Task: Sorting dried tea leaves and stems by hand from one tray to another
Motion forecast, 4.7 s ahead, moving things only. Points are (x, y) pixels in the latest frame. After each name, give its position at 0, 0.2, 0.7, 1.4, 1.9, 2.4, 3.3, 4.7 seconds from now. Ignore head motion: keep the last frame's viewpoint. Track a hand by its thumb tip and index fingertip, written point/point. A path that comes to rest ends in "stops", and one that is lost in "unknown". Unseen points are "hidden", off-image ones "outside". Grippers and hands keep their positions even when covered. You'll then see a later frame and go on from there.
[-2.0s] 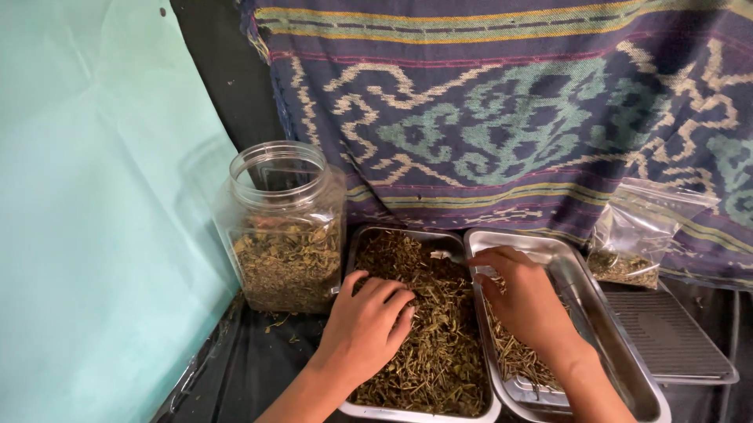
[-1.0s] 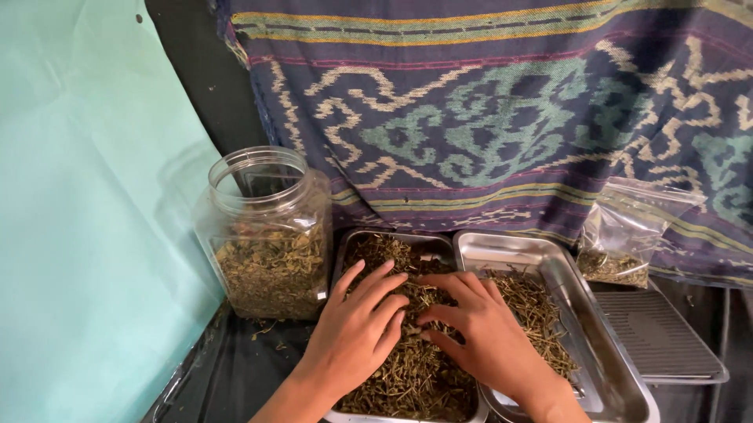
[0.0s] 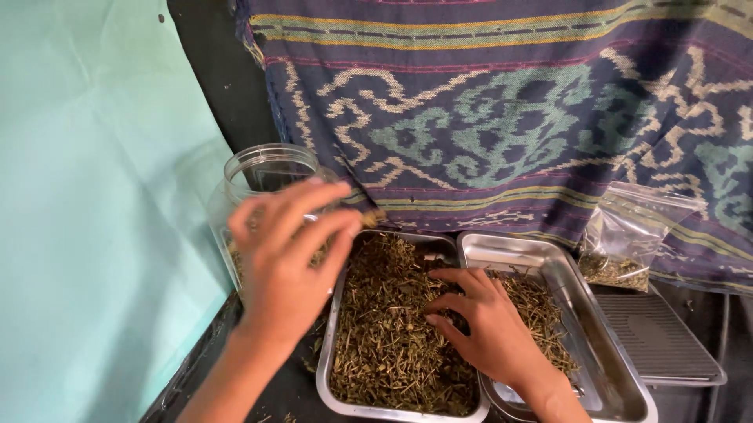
dried tea leaf clump: (372, 219) (287, 168) hidden hidden hidden hidden hidden hidden
left hand: (359, 222)/(356, 211) (273, 167)/(273, 171) (399, 280)/(407, 268) (410, 309)/(411, 300) (404, 305)/(405, 296) (397, 297)/(396, 291) (412, 308)/(406, 304) (391, 273)/(395, 261)
right hand: (428, 320)/(427, 312) (427, 320)/(427, 311) (416, 330)/(417, 322) (420, 342)/(425, 324) (440, 312)/(438, 303) (423, 324)/(422, 309) (426, 304)/(424, 293) (437, 298)/(432, 294)

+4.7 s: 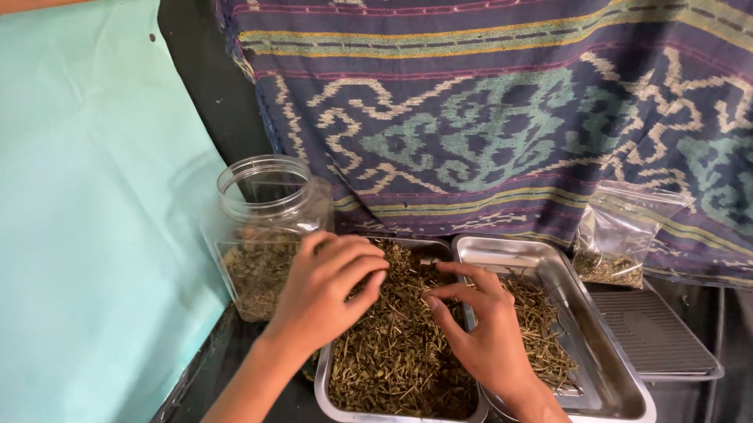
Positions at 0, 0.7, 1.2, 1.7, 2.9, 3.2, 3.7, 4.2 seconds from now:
left hand: (385, 277)/(388, 265) (403, 310)/(401, 294) (408, 321)/(403, 310) (406, 314)/(402, 308) (393, 325)/(390, 308) (390, 319)/(386, 318) (388, 315)/(388, 307) (394, 320)/(395, 316)
right hand: (431, 299)/(426, 296) (421, 310)/(417, 299) (422, 309)/(419, 304) (419, 308)/(416, 304) (416, 343)/(426, 330) (418, 332)/(416, 309) (407, 339)/(408, 328) (411, 328)/(410, 320)

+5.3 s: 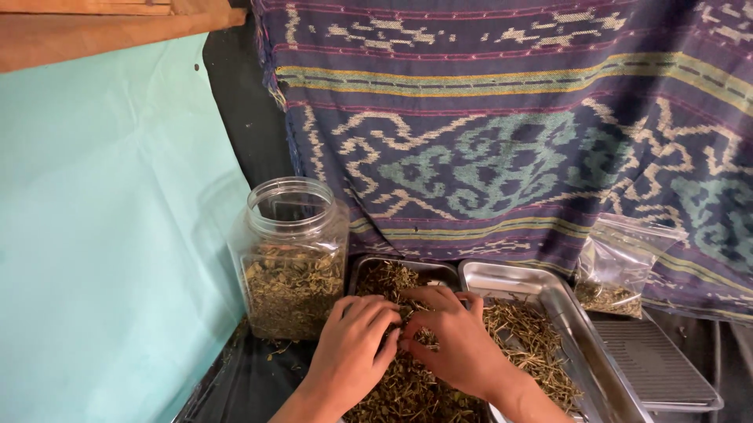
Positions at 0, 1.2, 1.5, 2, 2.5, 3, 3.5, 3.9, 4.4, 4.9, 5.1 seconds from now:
thin dried tea stem: hidden hidden hidden hidden hidden (452, 315) (508, 306) hidden hidden hidden hidden
left hand: (400, 330)/(398, 324) (418, 327)/(415, 320) (418, 344)/(405, 336) (408, 336)/(403, 334) (418, 336)/(419, 316) (412, 322)/(411, 318) (411, 322)/(408, 315) (420, 329)/(417, 324) (426, 328)/(420, 321) (409, 332)/(407, 327) (414, 330)/(413, 324)
right hand: (402, 345)/(405, 341) (490, 319)/(487, 316) (501, 323)/(494, 322) (443, 344)/(447, 346) (448, 334)/(444, 334) (456, 322)/(452, 318) (514, 311)/(513, 313) (440, 346)/(434, 317) (433, 335)/(431, 334) (528, 283)/(527, 282) (470, 305)/(467, 293)

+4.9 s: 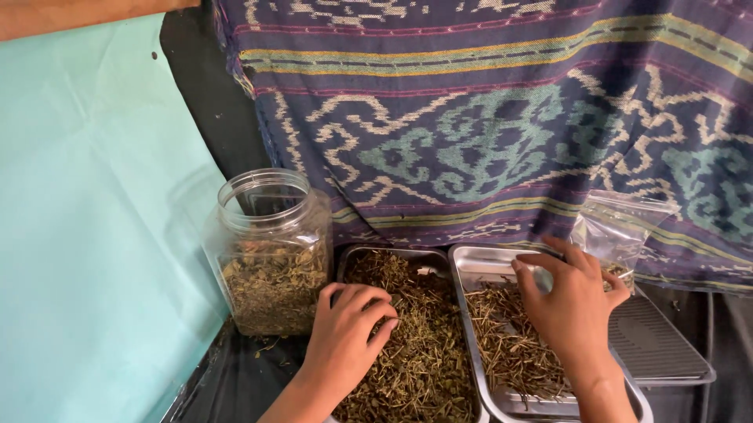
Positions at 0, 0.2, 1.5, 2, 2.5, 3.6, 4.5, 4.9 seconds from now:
left hand: (395, 323)/(394, 318) (400, 321)/(399, 315) (391, 319)/(390, 311) (393, 318)/(393, 305) (419, 338)/(417, 322) (381, 307)/(389, 301) (385, 311)/(388, 294) (389, 313)/(389, 308)
right hand: (517, 266)/(516, 265) (457, 293)/(453, 280) (447, 322)/(445, 326) (447, 345)/(453, 346) (428, 326)/(429, 336) (432, 329)/(425, 322) (432, 328)/(424, 328) (428, 326)/(423, 320)

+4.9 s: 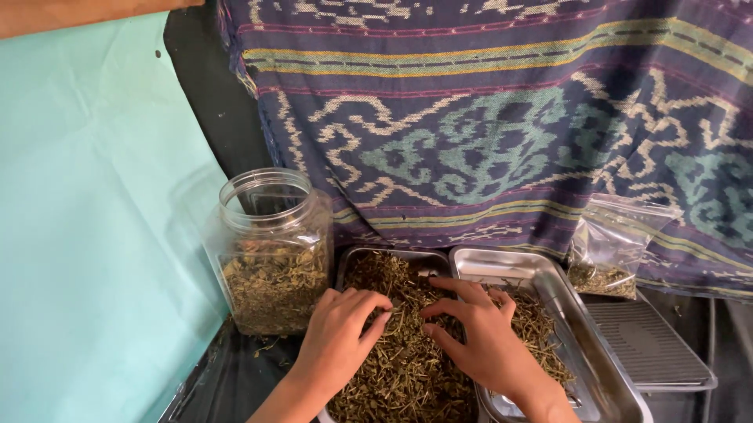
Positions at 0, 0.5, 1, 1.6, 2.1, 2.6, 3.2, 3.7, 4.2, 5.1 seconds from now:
left hand: (387, 315)/(388, 310) (303, 198)/(304, 195) (370, 305)/(377, 296) (390, 323)/(394, 315) (396, 329)/(398, 324) (391, 323)/(391, 309) (387, 321)/(389, 314) (388, 320)/(390, 311) (391, 326)/(391, 318) (399, 332)/(397, 327)
right hand: (427, 328)/(422, 323) (428, 331)/(423, 327) (427, 329)/(421, 318) (421, 340)/(406, 320) (411, 335)/(406, 328) (469, 296)/(472, 301) (453, 396)/(430, 326) (409, 332)/(396, 295) (417, 322)/(427, 325) (411, 329)/(409, 324)

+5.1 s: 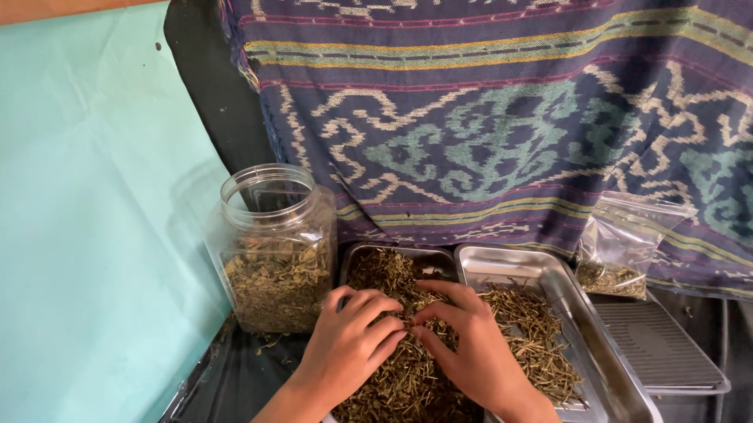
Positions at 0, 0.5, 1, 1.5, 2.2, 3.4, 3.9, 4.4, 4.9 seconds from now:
left hand: (403, 332)/(401, 327) (393, 323)/(397, 313) (396, 324)/(392, 323) (399, 330)/(399, 325) (393, 324)/(391, 319) (383, 321)/(383, 319) (387, 328)/(385, 309) (395, 328)/(390, 319) (404, 329)/(400, 321)
right hand: (415, 329)/(413, 323) (423, 328)/(419, 319) (418, 334)/(414, 329) (416, 335)/(409, 322) (481, 304)/(477, 300) (420, 334)/(413, 317) (419, 336)/(413, 318) (416, 333)/(409, 315) (413, 327)/(409, 321)

